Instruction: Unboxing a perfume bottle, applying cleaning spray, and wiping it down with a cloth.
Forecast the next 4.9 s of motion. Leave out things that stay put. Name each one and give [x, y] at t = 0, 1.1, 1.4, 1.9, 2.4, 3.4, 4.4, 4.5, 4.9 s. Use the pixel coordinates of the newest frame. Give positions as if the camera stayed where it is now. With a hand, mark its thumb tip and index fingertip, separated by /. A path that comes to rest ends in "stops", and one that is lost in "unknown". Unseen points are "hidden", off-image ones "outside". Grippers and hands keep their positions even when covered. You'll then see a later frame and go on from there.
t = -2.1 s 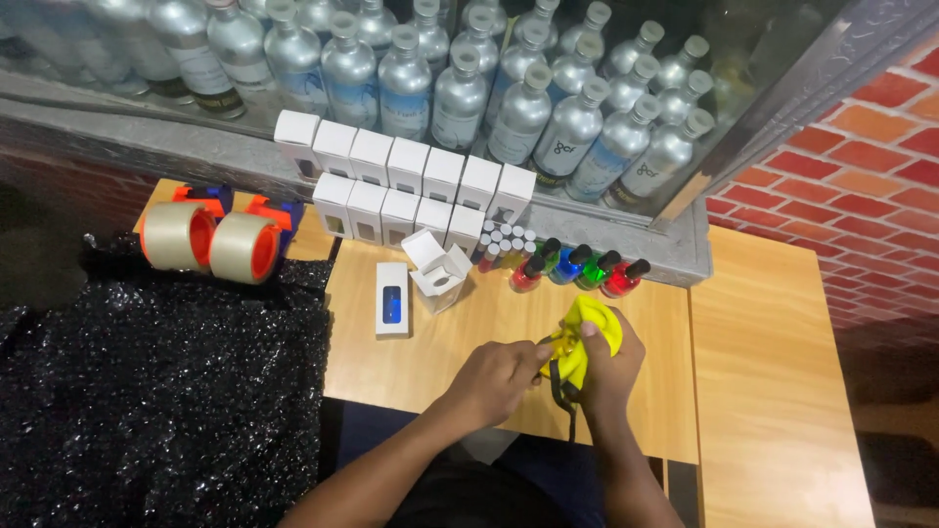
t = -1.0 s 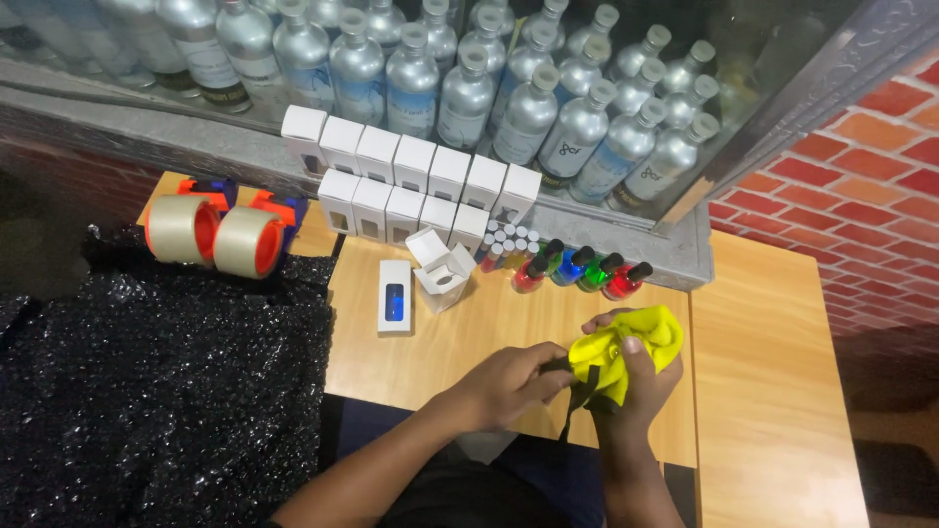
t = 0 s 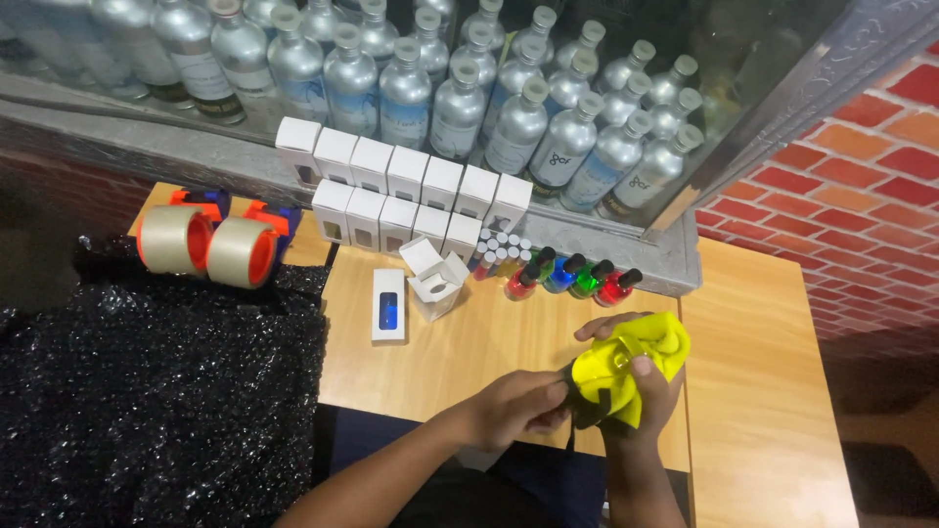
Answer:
left hand: [568, 386]/[558, 421] [563, 379]/[554, 414] [578, 398]/[566, 381] [567, 386]/[557, 383] [571, 383]/[551, 387] [562, 388]/[550, 372] [560, 387]/[549, 390] [562, 379]/[547, 403] [566, 386]/[555, 384]
right hand: [631, 360]/[616, 331] [626, 345]/[623, 320] [629, 344]/[632, 324] [622, 340]/[622, 323] [620, 341]/[623, 322] [608, 343]/[614, 325] stops

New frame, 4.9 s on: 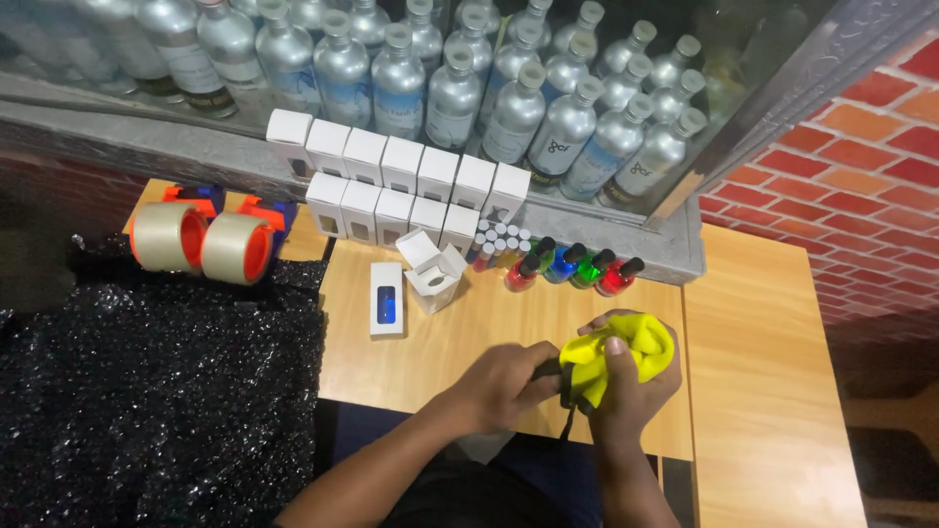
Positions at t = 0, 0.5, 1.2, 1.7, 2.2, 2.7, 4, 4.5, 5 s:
yellow cloth with black trim: [618, 355] [607, 345] [675, 342] [599, 374] [627, 366] [616, 364] [600, 367] [632, 360] [595, 362]
yellow glass perfume bottle with black cap: [580, 358] [579, 346] [599, 362] [581, 372] [599, 362] [601, 357] [595, 355] [591, 369] [587, 351]
left hand: [567, 379]/[556, 376] [562, 364]/[552, 388] [571, 383]/[558, 391] [570, 392]/[565, 385] [578, 390]/[574, 369] [575, 387]/[564, 379] [564, 388]/[573, 357] [567, 385]/[549, 412] [563, 374]/[561, 388]
right hand: [609, 339]/[617, 321] [612, 330]/[597, 313] [715, 319]/[671, 322] [587, 343]/[585, 342] [663, 354]/[636, 328] [604, 369]/[634, 308] [567, 376]/[577, 328] [647, 363]/[636, 316] [573, 367]/[577, 321]

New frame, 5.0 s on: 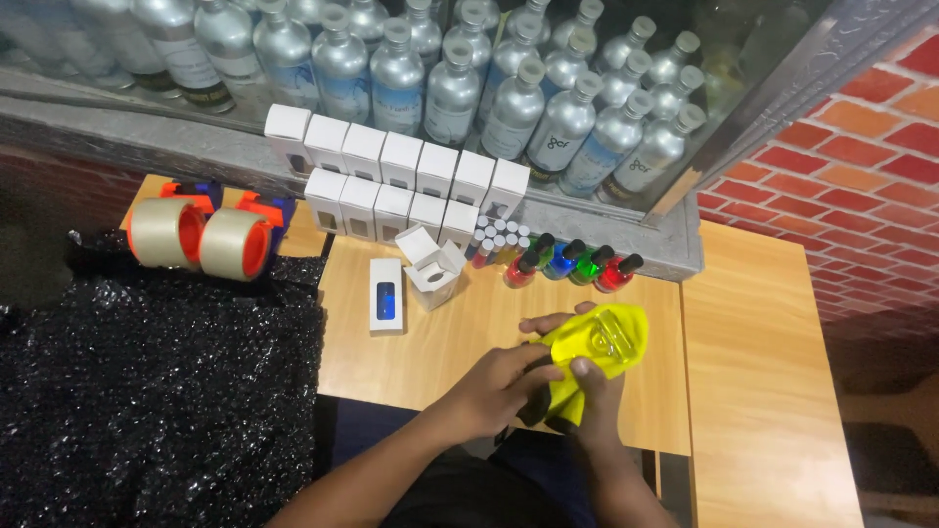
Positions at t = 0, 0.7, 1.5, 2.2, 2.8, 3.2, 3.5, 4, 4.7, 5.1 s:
yellow cloth with black trim: [596, 355] [591, 349] [619, 342] [608, 350] [597, 355] [610, 345] [615, 346] [615, 348] [620, 348] [598, 353]
left hand: [563, 368]/[561, 382] [560, 367]/[552, 341] [564, 372]/[558, 358] [562, 365]/[547, 399] [556, 362]/[557, 395] [560, 374]/[554, 362] [551, 355]/[543, 399] [554, 355]/[540, 396] [560, 363]/[536, 398] [557, 364]/[558, 391]
right hand: [574, 360]/[577, 315] [595, 334]/[591, 300] [609, 331]/[621, 302] [610, 366]/[596, 309] [594, 376]/[575, 323] [597, 348]/[593, 310] [636, 345]/[612, 302] [636, 345]/[609, 307] [635, 344]/[619, 312] [595, 357]/[580, 320]

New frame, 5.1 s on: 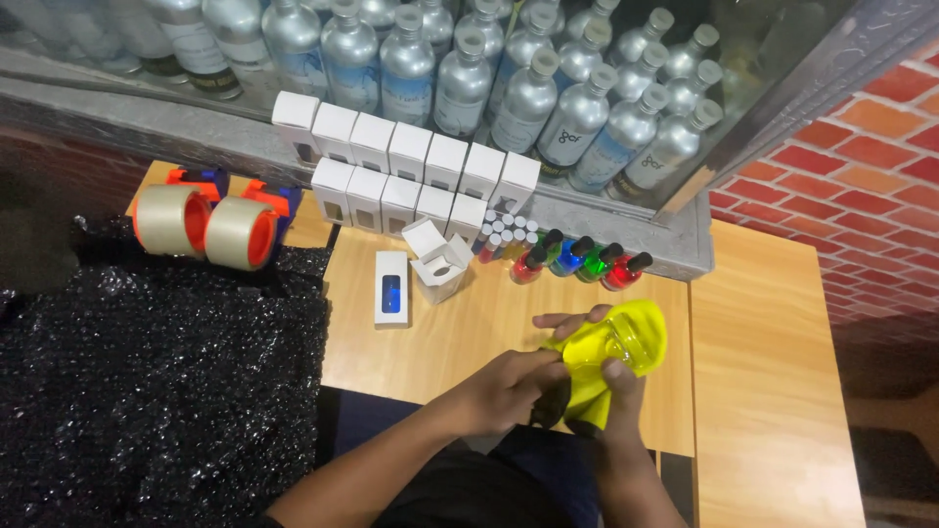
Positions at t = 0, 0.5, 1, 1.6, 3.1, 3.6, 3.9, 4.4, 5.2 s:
yellow cloth with black trim: [607, 355] [614, 362] [628, 367] [639, 376] [610, 370] [601, 370] [614, 381] [607, 370] [606, 373]
yellow glass perfume bottle with black cap: [596, 349] [605, 357] [606, 372] [611, 378] [593, 367] [595, 364] [586, 389] [587, 365] [585, 374]
left hand: [565, 364]/[564, 392] [569, 380]/[579, 397] [569, 389]/[555, 412] [572, 398]/[568, 406] [557, 402]/[560, 390] [562, 392]/[555, 401] [547, 392]/[535, 436] [552, 395]/[547, 387] [549, 383]/[523, 410]
right hand: [605, 360]/[590, 321] [588, 377]/[587, 325] [641, 389]/[610, 337] [651, 397]/[628, 334] [584, 388]/[577, 339] [598, 397]/[569, 337] [626, 430]/[583, 356] [589, 389]/[582, 336] [620, 382]/[589, 338]

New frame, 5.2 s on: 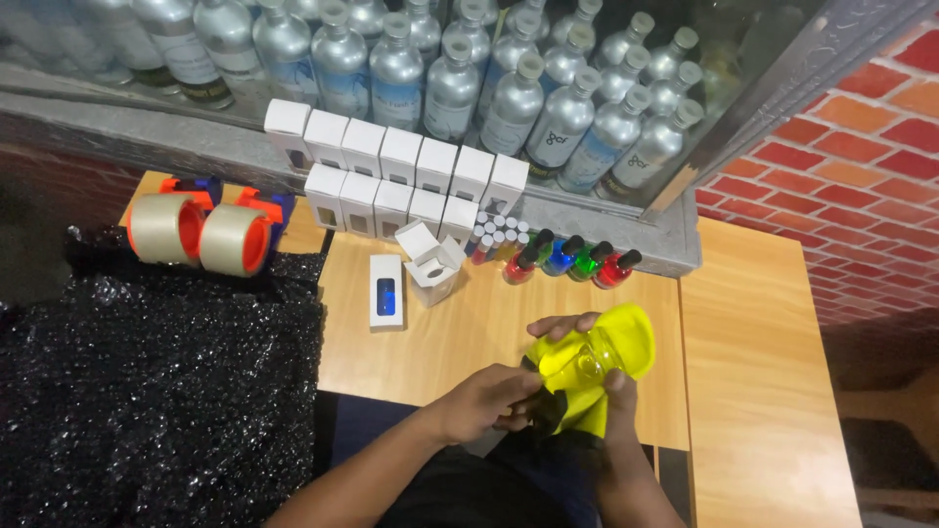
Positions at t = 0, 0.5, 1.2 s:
yellow cloth with black trim: [597, 362] [572, 368] [598, 348]
left hand: [542, 376]/[518, 404] [534, 399]/[538, 384] [554, 398]/[524, 401]
right hand: [611, 370]/[580, 330] [550, 370]/[538, 343] [599, 350]/[584, 314]

